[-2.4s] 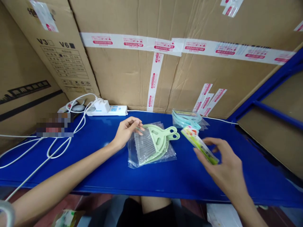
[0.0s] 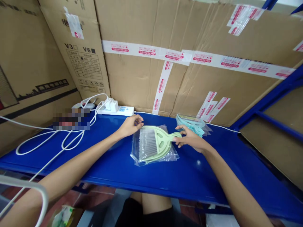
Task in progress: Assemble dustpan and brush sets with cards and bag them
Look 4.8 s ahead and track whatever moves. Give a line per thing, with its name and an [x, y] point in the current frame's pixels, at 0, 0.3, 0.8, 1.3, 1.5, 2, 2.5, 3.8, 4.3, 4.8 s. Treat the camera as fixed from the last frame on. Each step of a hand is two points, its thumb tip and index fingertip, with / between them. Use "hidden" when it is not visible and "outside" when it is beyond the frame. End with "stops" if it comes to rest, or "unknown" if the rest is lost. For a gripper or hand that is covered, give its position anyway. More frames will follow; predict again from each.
clear plastic bags: [151, 148] [150, 155] [150, 150] [157, 130] [157, 130] [164, 120] [166, 115] [180, 105] [209, 90] [174, 115]
green dustpan: [161, 146] [156, 147] [155, 144] [159, 125] [159, 126] [164, 122] [166, 122] [169, 126] [166, 134] [174, 142]
green dustpan: hidden hidden hidden hidden hidden hidden hidden [155, 124] [151, 129] [151, 136]
green hand brush: [155, 143] [153, 148] [153, 145] [158, 128] [159, 129] [166, 125] [168, 125] [170, 128] [166, 133] [172, 142]
left hand: [144, 125]/[143, 123] [146, 128]/[144, 129] [149, 126]/[147, 125] [151, 111]/[147, 110] [150, 112]/[147, 110] [148, 106]/[147, 104] [150, 99]/[146, 98] [156, 131]/[158, 118] [153, 128]/[154, 127] unknown
right hand: [172, 138]/[176, 129] [170, 138]/[175, 140] [168, 135]/[170, 138] [171, 115]/[172, 121] [173, 124]/[173, 123] [177, 114]/[177, 114] [178, 108]/[179, 106] [184, 97]/[184, 96] [224, 82]/[225, 83] [179, 104]/[181, 102]

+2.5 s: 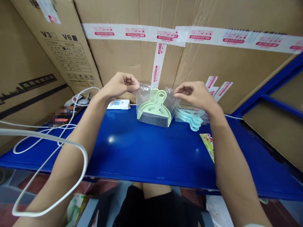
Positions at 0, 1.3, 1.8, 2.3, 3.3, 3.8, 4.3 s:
clear plastic bags: [155, 104] [165, 89] [201, 66] [163, 103] [139, 128] [136, 132] [133, 135]
green dustpan: [155, 112] [163, 117] [160, 125] [169, 132] stops
green dustpan: hidden [151, 116] [147, 121] [146, 128] stops
green hand brush: [155, 114] [163, 119] [159, 125] [165, 133] stops
left hand: [141, 89]/[138, 88] [151, 123]/[154, 110] [149, 120]/[150, 120] unknown
right hand: [172, 96]/[174, 94] [177, 82]/[178, 83] [222, 60]/[224, 61] [173, 92]/[176, 90] [154, 111]/[154, 107] [153, 114]/[147, 106] [148, 113]/[143, 111]

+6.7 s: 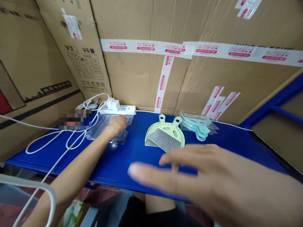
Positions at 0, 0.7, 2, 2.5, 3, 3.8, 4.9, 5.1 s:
green dustpan: [169, 136] [170, 142] hidden hidden [141, 113] [147, 122] [161, 129] [151, 130]
green dustpan: [151, 133] [151, 133] [151, 133] [151, 133] [151, 133] [151, 133] [160, 138] [152, 136]
green hand brush: [167, 137] [167, 140] [175, 113] [164, 136] [161, 135] [164, 134] [182, 126] [186, 124]
green hand brush: hidden hidden [165, 140] [165, 140] [165, 140] [164, 139] [175, 128] [177, 126]
left hand: [128, 125]/[126, 123] [152, 127]/[153, 128] unknown
right hand: [176, 183]/[137, 167] [166, 141]/[166, 132] [168, 100]/[168, 108] [157, 129]/[159, 129] [154, 131]/[159, 130] [161, 128]/[162, 129] unknown

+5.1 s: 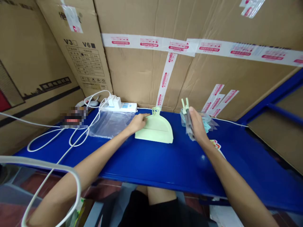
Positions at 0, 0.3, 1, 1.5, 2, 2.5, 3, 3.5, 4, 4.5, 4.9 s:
green dustpan: [155, 127] [149, 125] [151, 120] [158, 129] [151, 127] [154, 118] [147, 108] [151, 113] stops
green dustpan: [154, 134] [149, 130] [152, 123] [158, 133] [152, 130] [155, 122] [148, 111] [151, 114] stops
green hand brush: [188, 121] [179, 129] [174, 137] [175, 140] [175, 141] [176, 124] [168, 116] [171, 119] [169, 119] [171, 118] [173, 118]
green hand brush: [186, 122] [180, 131] [178, 141] [178, 143] [178, 144] [178, 126] [169, 118] [172, 121] [170, 120] [172, 119] [173, 119]
left hand: [145, 119]/[151, 116] [144, 117]/[149, 113] [141, 113]/[139, 106] [139, 125]/[155, 119] [133, 121]/[142, 121] [141, 119]/[141, 117] [144, 113]/[139, 115] [150, 129]/[148, 125] [152, 128]/[147, 127] stops
right hand: [190, 109]/[182, 113] [176, 116]/[172, 121] [164, 137]/[169, 139] [173, 146]/[181, 144] [176, 147]/[168, 138] [178, 133]/[169, 130] [171, 126]/[164, 127] [177, 125]/[168, 125] [169, 121]/[169, 119] [171, 128]/[170, 126] [172, 127]/[170, 126]

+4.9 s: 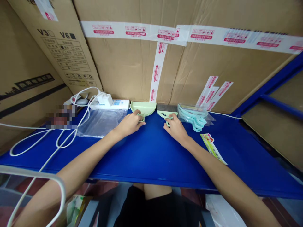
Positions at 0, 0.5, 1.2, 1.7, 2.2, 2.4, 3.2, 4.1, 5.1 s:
bagged blue dustpan and brush sets: [194, 117] [194, 117] [194, 117] [194, 117] [194, 117] [194, 117] [194, 117] [191, 116] [176, 119]
left hand: [144, 122]/[141, 122] [144, 123]/[141, 122] [142, 123]/[140, 121] [142, 123]/[141, 119] [142, 123]/[142, 119] [144, 123]/[142, 118] [144, 110]/[142, 109] [146, 125]/[147, 113] [146, 122]/[150, 114]
right hand: [166, 123]/[164, 121] [161, 125]/[162, 117] [165, 126]/[162, 123] [163, 120]/[163, 116] [163, 118]/[163, 115] [162, 116]/[164, 114] [177, 149]/[171, 147] [197, 114]/[200, 112] [202, 109]/[203, 111]

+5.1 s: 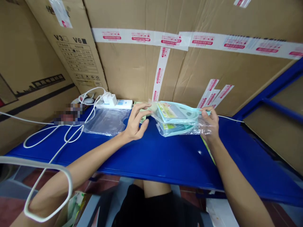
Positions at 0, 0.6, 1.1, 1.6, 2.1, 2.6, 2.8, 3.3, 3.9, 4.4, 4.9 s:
bagged blue dustpan and brush sets: [177, 119] [178, 122] [178, 122] [178, 123] [177, 124] [177, 125] [181, 121] [178, 126] [180, 123] [168, 136] [159, 142]
yellow-green label cards with white backs: [166, 112] [165, 116] [166, 116] [166, 116] [165, 117] [165, 118] [161, 115] [165, 116] [160, 119] [135, 98] [137, 104]
left hand: [148, 120]/[152, 113] [154, 133]/[157, 128] [156, 125]/[157, 124] [157, 127]/[158, 126] [157, 127]/[157, 127] [158, 127]/[158, 129] [154, 121]/[157, 123] [153, 123]/[155, 126] [151, 118]/[153, 119] [140, 101]/[134, 103] [143, 106]/[141, 104]
right hand: [201, 110]/[202, 111] [199, 111]/[201, 112] [200, 112]/[200, 113] [199, 111]/[199, 114] [199, 112]/[199, 114] [199, 112]/[199, 114] [204, 110]/[204, 113] [198, 112]/[198, 115] [202, 110]/[202, 114] [188, 120]/[191, 120] [178, 137]/[179, 131]

